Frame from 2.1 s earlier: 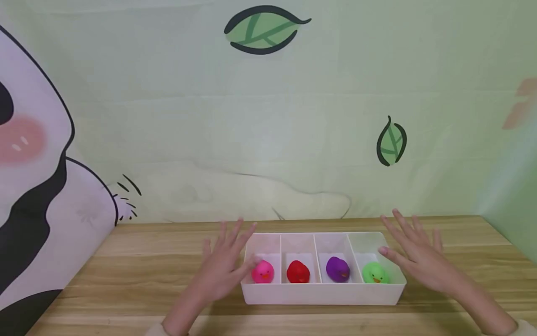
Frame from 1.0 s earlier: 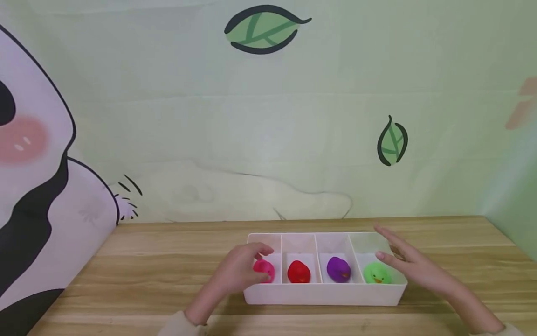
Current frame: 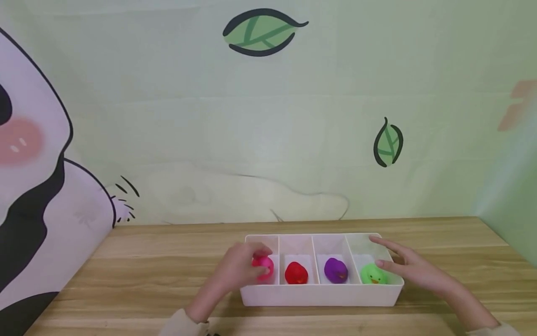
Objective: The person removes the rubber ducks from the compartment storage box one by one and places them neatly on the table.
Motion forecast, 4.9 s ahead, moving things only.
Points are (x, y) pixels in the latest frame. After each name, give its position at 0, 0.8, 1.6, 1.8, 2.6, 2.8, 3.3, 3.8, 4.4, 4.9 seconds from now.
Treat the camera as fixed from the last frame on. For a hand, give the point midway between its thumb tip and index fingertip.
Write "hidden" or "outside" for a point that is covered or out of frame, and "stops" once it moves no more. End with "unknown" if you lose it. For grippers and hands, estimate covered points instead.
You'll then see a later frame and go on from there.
pink rubber duck: (263, 268) (250, 239) (237, 230) (238, 233) stops
left hand: (268, 255) (251, 230) (237, 217) (238, 220) (238, 223) (236, 221) (247, 229) (277, 243) (297, 256) (298, 263)

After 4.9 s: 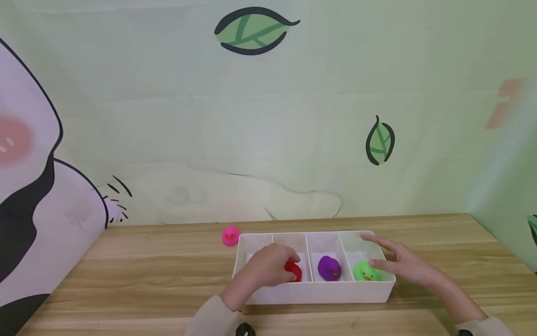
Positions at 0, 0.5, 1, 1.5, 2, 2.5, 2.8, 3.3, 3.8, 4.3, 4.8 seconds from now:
red rubber duck: (293, 272) (293, 270) (288, 256) (268, 245) (237, 236) (221, 234) (214, 231) (211, 235) stops
left hand: (291, 261) (292, 260) (285, 247) (266, 237) (236, 227) (221, 225) (214, 222) (212, 225) (213, 227) (214, 221) (234, 229)

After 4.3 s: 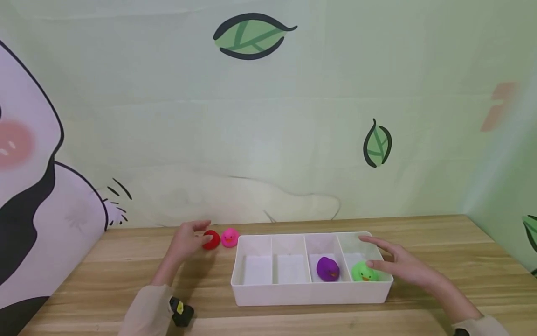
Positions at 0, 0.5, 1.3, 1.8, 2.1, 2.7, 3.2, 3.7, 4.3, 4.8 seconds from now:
purple rubber duck: (327, 270) (327, 270) (327, 270) (327, 270) (327, 270) (330, 269) (328, 260) (315, 254) (270, 239) (236, 236)
left hand: (213, 223) (233, 231) (294, 240) (324, 252) (328, 255) (327, 258) (324, 249) (311, 243) (268, 230) (235, 228)

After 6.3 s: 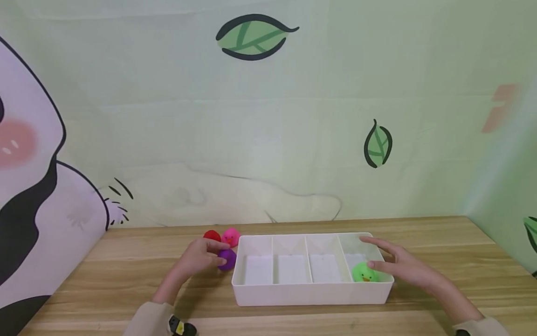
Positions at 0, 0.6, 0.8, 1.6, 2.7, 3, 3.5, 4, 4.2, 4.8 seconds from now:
green rubber duck: (365, 273) (365, 273) (365, 273) (365, 273) (365, 273) (370, 271) (366, 266) (357, 247) (348, 240) (284, 223)
left hand: (228, 248) (234, 237) (246, 236) (319, 245) (360, 260) (360, 262) (358, 254) (348, 236) (338, 230) (278, 214)

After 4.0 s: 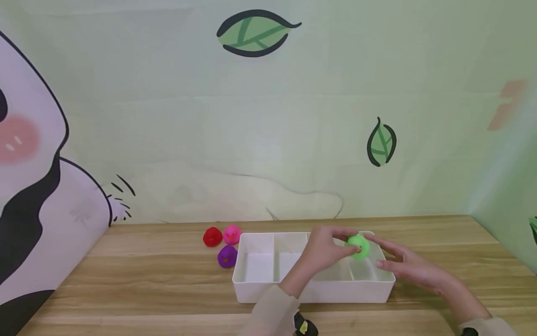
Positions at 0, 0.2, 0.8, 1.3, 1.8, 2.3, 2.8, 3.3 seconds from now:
green rubber duck: (358, 246) (349, 240) (285, 222) (244, 225) (215, 238) (205, 248) (206, 258) (206, 259)
left hand: (350, 236) (340, 229) (279, 213) (241, 218) (215, 227) (207, 238) (208, 248) (208, 249)

